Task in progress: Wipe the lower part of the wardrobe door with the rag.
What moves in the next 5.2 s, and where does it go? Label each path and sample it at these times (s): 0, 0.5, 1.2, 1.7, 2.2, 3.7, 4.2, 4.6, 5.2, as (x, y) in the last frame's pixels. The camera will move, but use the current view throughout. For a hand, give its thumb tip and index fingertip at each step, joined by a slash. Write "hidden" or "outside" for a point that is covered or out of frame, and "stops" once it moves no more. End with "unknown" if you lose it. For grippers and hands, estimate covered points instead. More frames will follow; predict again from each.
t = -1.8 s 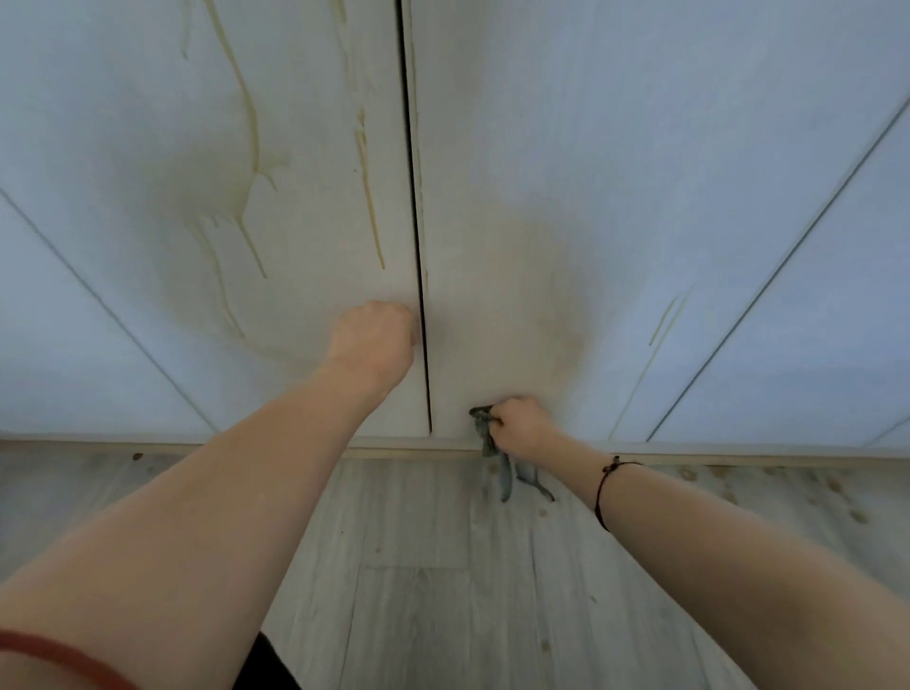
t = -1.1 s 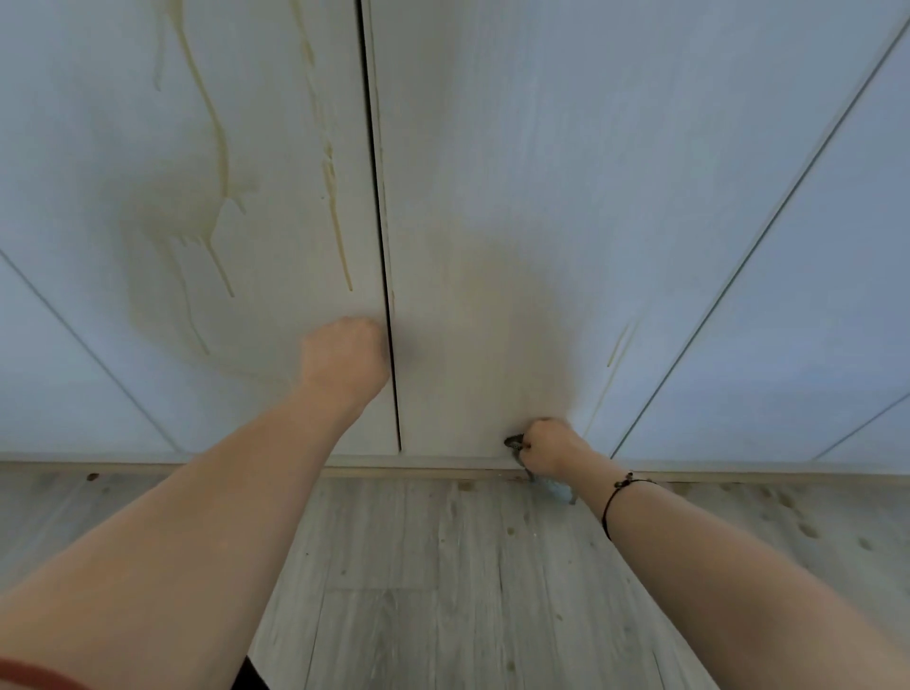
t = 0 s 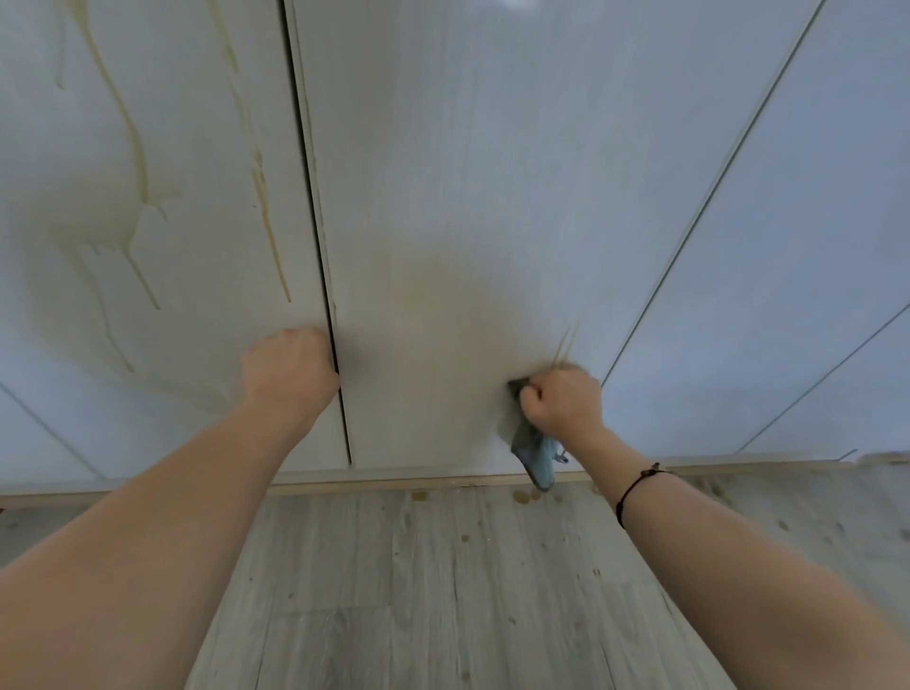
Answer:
gray-green rag: (532, 435) (560, 419) (582, 350) (546, 464) (551, 515) (394, 319) (339, 280) (635, 301) outside
left hand: (309, 367)/(316, 370) (307, 367)/(311, 371) (311, 364)/(312, 365) (317, 363)/(313, 368) (307, 365)/(310, 371) (297, 367)/(307, 368) (325, 324)/(318, 330) (305, 282)/(320, 277) (316, 266)/(312, 236)
right hand: (530, 383)/(545, 403) (565, 380)/(569, 402) (581, 347)/(585, 358) (539, 451)/(543, 448) (532, 477)/(535, 459) (396, 271)/(397, 277) (355, 234)/(359, 251) (672, 257)/(659, 263) outside

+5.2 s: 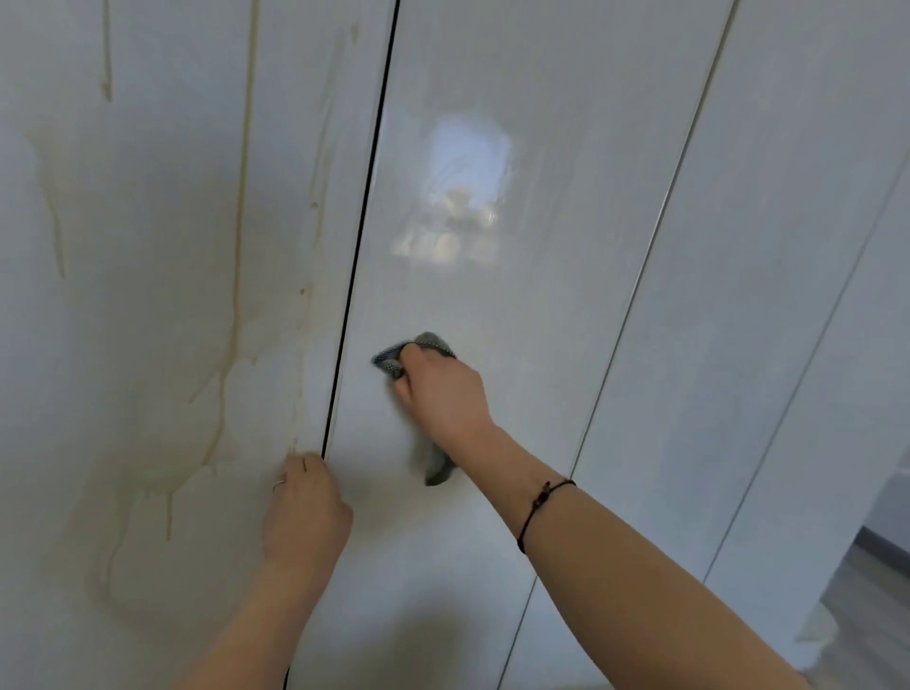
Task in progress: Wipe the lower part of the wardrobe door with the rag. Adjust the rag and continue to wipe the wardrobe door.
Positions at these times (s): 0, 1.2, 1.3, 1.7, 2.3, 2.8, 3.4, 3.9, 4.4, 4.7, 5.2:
gray-green rag: (419, 377) (431, 634) (439, 623) (442, 593) (428, 636) (432, 644) (439, 614) (433, 584) (429, 559) (433, 594) (433, 595)
left hand: (318, 512)/(318, 489) (436, 599)/(440, 600) (417, 575)/(433, 594) (362, 525)/(388, 547) (382, 549)/(393, 568) (364, 682)/(389, 556) (339, 573)/(352, 560) (339, 552)/(348, 555) (320, 513)/(323, 541) (347, 549)/(351, 560) (352, 557)/(355, 563)
right hand: (406, 374)/(413, 373) (463, 596)/(434, 562) (471, 594)/(446, 559) (516, 574)/(502, 534) (482, 578)/(471, 542) (496, 560)/(497, 543) (512, 556)/(514, 539) (519, 547)/(513, 549) (525, 526)/(520, 547) (518, 525)/(507, 553) (511, 559)/(506, 548)

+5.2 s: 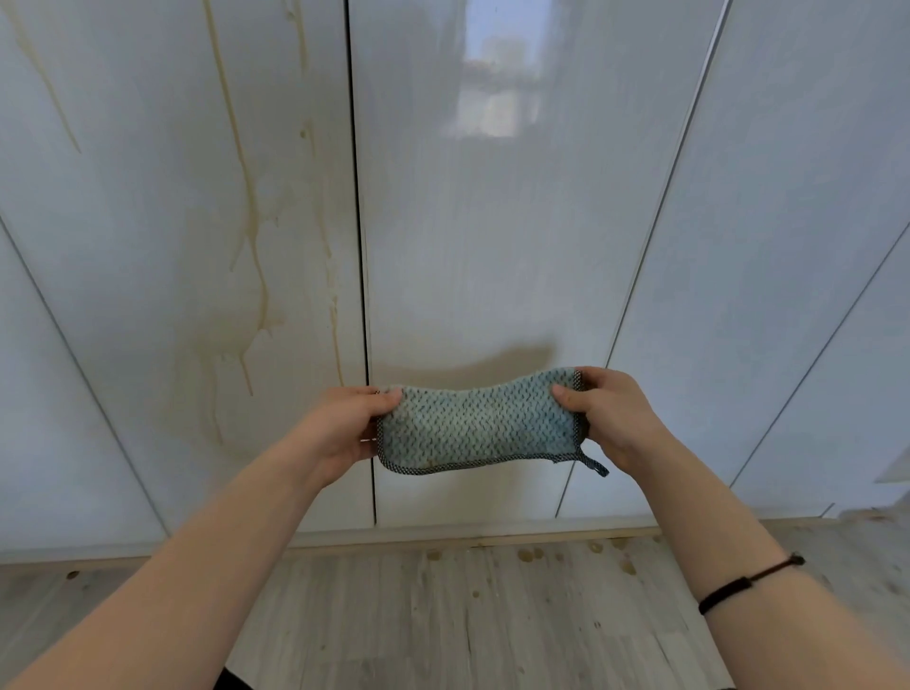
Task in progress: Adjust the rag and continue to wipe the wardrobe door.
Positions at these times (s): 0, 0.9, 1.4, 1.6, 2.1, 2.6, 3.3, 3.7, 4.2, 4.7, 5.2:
gray-green rag: (479, 425) (492, 488) (479, 450) (458, 426) (459, 440) (478, 427) (475, 419) (474, 419) (473, 449) (445, 469) (395, 473)
left hand: (402, 396)/(406, 402) (475, 480)/(462, 505) (462, 406)/(493, 411) (432, 382)/(462, 385) (456, 412)/(466, 400) (450, 399)/(455, 412) (434, 397)/(439, 382) (436, 385)/(433, 388) (456, 435)/(450, 428) (464, 458)/(467, 448) (392, 498)/(391, 491)
right hand: (554, 393)/(548, 385) (534, 389)/(526, 380) (522, 384)/(522, 402) (546, 375)/(522, 445) (489, 392)/(474, 407) (503, 398)/(512, 386) (522, 405)/(498, 375) (524, 391)/(499, 386) (500, 403)/(495, 394) (452, 427)/(439, 479) (379, 449)/(389, 467)

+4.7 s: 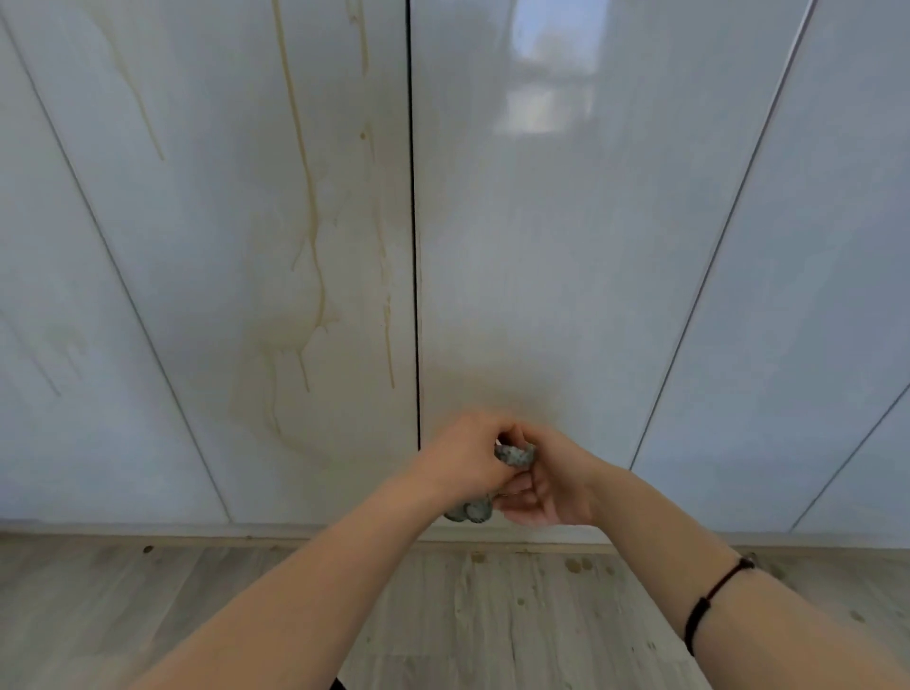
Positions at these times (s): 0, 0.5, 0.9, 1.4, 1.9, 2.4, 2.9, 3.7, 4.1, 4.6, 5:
gray-green rag: (498, 472) (444, 473) (370, 519) (357, 532) (403, 513) (397, 512) (423, 481) (284, 475) (345, 545) (208, 485) (198, 441)
left hand: (518, 463)/(522, 452) (441, 498)/(440, 491) (331, 531)/(325, 511) (240, 513)/(226, 511) (257, 478)/(247, 478) (242, 475)/(234, 472) (210, 479)/(220, 463) (153, 479)/(176, 434) (158, 484)/(175, 429) (139, 485)/(162, 429) (144, 484)/(172, 430)
right hand: (505, 430)/(492, 482) (428, 448)/(438, 466) (373, 500)/(373, 515) (358, 510)/(357, 530) (408, 497)/(410, 515) (400, 494)/(405, 509) (430, 459)/(432, 471) (296, 453)/(299, 473) (339, 527)/(345, 536) (219, 466)/(223, 483) (200, 424)/(202, 446)

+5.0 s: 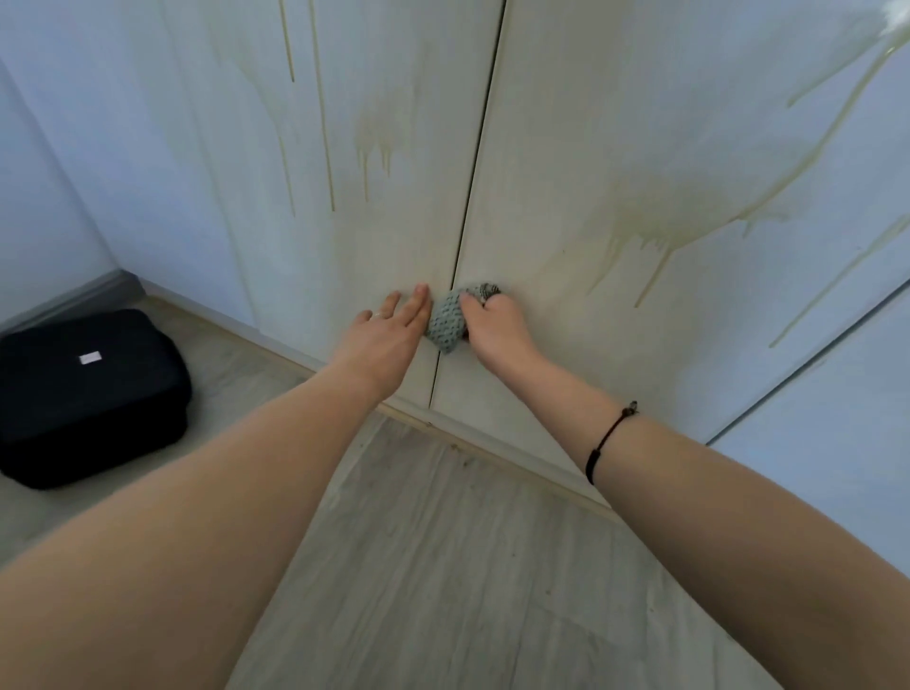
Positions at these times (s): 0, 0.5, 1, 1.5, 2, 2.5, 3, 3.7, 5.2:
gray-green rag: (454, 317) (435, 334) (423, 379) (469, 335) (511, 281) (498, 291) (553, 389) (601, 451) (518, 310)
left hand: (391, 345)/(429, 293) (377, 344)/(428, 293) (383, 355)/(425, 297) (388, 356)/(427, 295) (412, 339)/(430, 299) (429, 308)/(446, 235) (426, 327)/(447, 245) (425, 325)/(447, 244) (412, 320)/(451, 244)
right hand: (461, 297)/(456, 325) (448, 327)/(444, 342) (431, 368)/(428, 385) (482, 326)/(471, 343) (531, 271)/(520, 296) (506, 284)/(491, 303) (575, 376)/(573, 405) (620, 428)/(617, 446) (525, 300)/(524, 304)

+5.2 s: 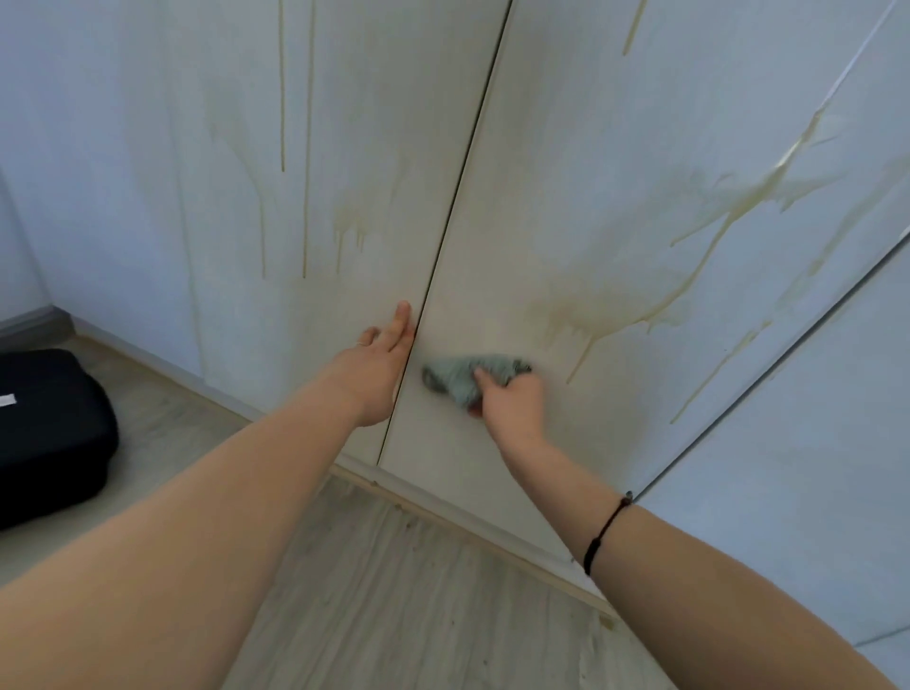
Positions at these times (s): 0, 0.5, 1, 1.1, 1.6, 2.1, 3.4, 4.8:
gray-green rag: (469, 378) (442, 329) (438, 291) (441, 274) (555, 254) (559, 303) (491, 269) (564, 281)
left hand: (372, 383)/(413, 316) (369, 385)/(412, 314) (368, 382)/(401, 339) (369, 383)/(399, 338) (411, 343)/(432, 272) (408, 357)/(436, 270) (396, 346)/(435, 266) (419, 345)/(443, 255)
right hand: (475, 371)/(475, 374) (446, 317)/(437, 342) (449, 277)/(439, 302) (451, 265)/(443, 284) (571, 244)/(557, 264) (576, 282)/(562, 315) (500, 258)/(491, 260) (582, 272)/(566, 306)

